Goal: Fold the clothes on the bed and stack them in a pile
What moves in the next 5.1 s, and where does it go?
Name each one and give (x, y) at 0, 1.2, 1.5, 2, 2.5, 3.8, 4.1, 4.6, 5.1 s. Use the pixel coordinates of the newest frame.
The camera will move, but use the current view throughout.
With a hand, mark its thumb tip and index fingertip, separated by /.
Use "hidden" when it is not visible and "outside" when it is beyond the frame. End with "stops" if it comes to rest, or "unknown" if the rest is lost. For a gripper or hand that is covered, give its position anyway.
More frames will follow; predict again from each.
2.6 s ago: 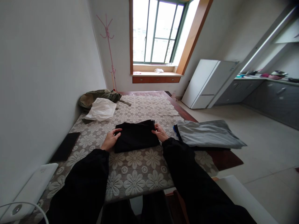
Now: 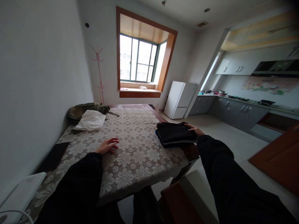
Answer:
right hand: (189, 130)/(184, 125) (189, 131)/(185, 126) (183, 131)/(181, 129) (176, 142)/(171, 138) (176, 142)/(169, 138) (160, 125)/(158, 122) (158, 129)/(158, 125) (158, 131)/(159, 125) (148, 134)/(147, 125)

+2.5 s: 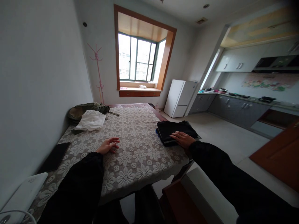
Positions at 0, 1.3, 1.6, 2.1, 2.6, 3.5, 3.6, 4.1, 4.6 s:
left hand: (119, 143)/(119, 140) (118, 143)/(119, 140) (118, 143)/(119, 140) (118, 144)/(119, 140) (119, 143)/(119, 140) (108, 136)/(107, 133) (107, 134)/(106, 131) (101, 120)/(100, 120) (117, 155)/(121, 150)
right hand: (176, 140)/(169, 137) (159, 124)/(158, 120) (158, 127)/(158, 123) (158, 130)/(158, 124) (148, 133)/(147, 124) (119, 141)/(118, 141) (119, 141)/(118, 141) (120, 138)/(119, 138) unknown

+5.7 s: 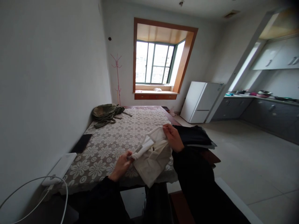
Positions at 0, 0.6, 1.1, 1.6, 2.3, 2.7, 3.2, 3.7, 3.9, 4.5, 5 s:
white T-shirt with dark print: (152, 154) (153, 168) (159, 192) (138, 168) (138, 165) stops
left hand: (136, 158)/(134, 158) (119, 152)/(117, 153) (108, 198)/(109, 199) (104, 109)/(105, 109) (115, 133)/(115, 133) (113, 136)/(113, 133) (109, 144)/(103, 144) (103, 158)/(100, 161) (93, 152)/(91, 154) (103, 151)/(99, 145) (109, 144)/(114, 140)
right hand: (163, 127)/(162, 131) (182, 123)/(181, 128) (194, 170)/(195, 177) (166, 109)/(165, 112) (151, 131)/(152, 131) (150, 131)/(151, 129) (157, 140)/(157, 132) (165, 152)/(166, 146) (166, 151)/(166, 146) (165, 146)/(163, 144) (161, 146)/(155, 143)

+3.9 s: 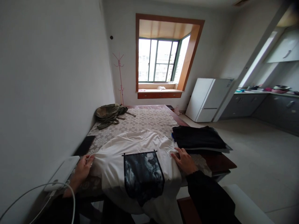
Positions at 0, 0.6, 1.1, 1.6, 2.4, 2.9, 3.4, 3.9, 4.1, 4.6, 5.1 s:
white T-shirt with dark print: (142, 167) (142, 168) (142, 169) (142, 169) (143, 168) (143, 166) (142, 163) stops
left hand: (95, 155)/(94, 158) (106, 155)/(101, 148) (112, 147)/(117, 142) (116, 140)/(115, 141) (116, 138)/(116, 139) (116, 138)/(115, 139) (115, 137)/(115, 136) stops
right hand: (173, 154)/(173, 149) (172, 150)/(170, 147) (168, 149)/(161, 146) (156, 135)/(154, 135) (159, 135)/(161, 135) (156, 135)/(159, 135) (157, 134)/(159, 134) stops

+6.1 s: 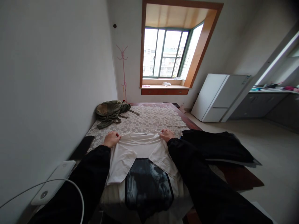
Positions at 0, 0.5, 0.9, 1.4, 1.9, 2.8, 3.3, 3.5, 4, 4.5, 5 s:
left hand: (120, 137)/(118, 138) (120, 128)/(119, 127) (120, 131)/(120, 131) (121, 137)/(120, 131) (128, 149)/(130, 146) (122, 144)/(119, 144) (123, 138)/(124, 138) (125, 137)/(126, 135) (126, 136)/(127, 133) (128, 148)/(128, 144) (121, 178)/(125, 169)
right hand: (161, 134)/(161, 134) (163, 126)/(162, 126) (162, 129)/(161, 128) (161, 134)/(162, 128) (159, 144)/(156, 143) (164, 146)/(164, 146) (163, 135)/(161, 135) (162, 136)/(160, 135) (162, 134)/(158, 133) (162, 145)/(159, 142) (172, 174)/(168, 171)

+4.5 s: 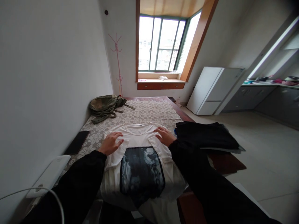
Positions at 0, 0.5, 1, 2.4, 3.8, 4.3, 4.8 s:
white T-shirt with dark print: (141, 164) (141, 164) (141, 164) (141, 168) hidden hidden (142, 190)
left hand: (123, 140)/(124, 137) (117, 167)/(121, 160) (115, 176)/(116, 164) outside/(135, 212) unknown
right hand: (157, 136)/(154, 134) (166, 162)/(162, 159) (171, 169)/(169, 165) unknown

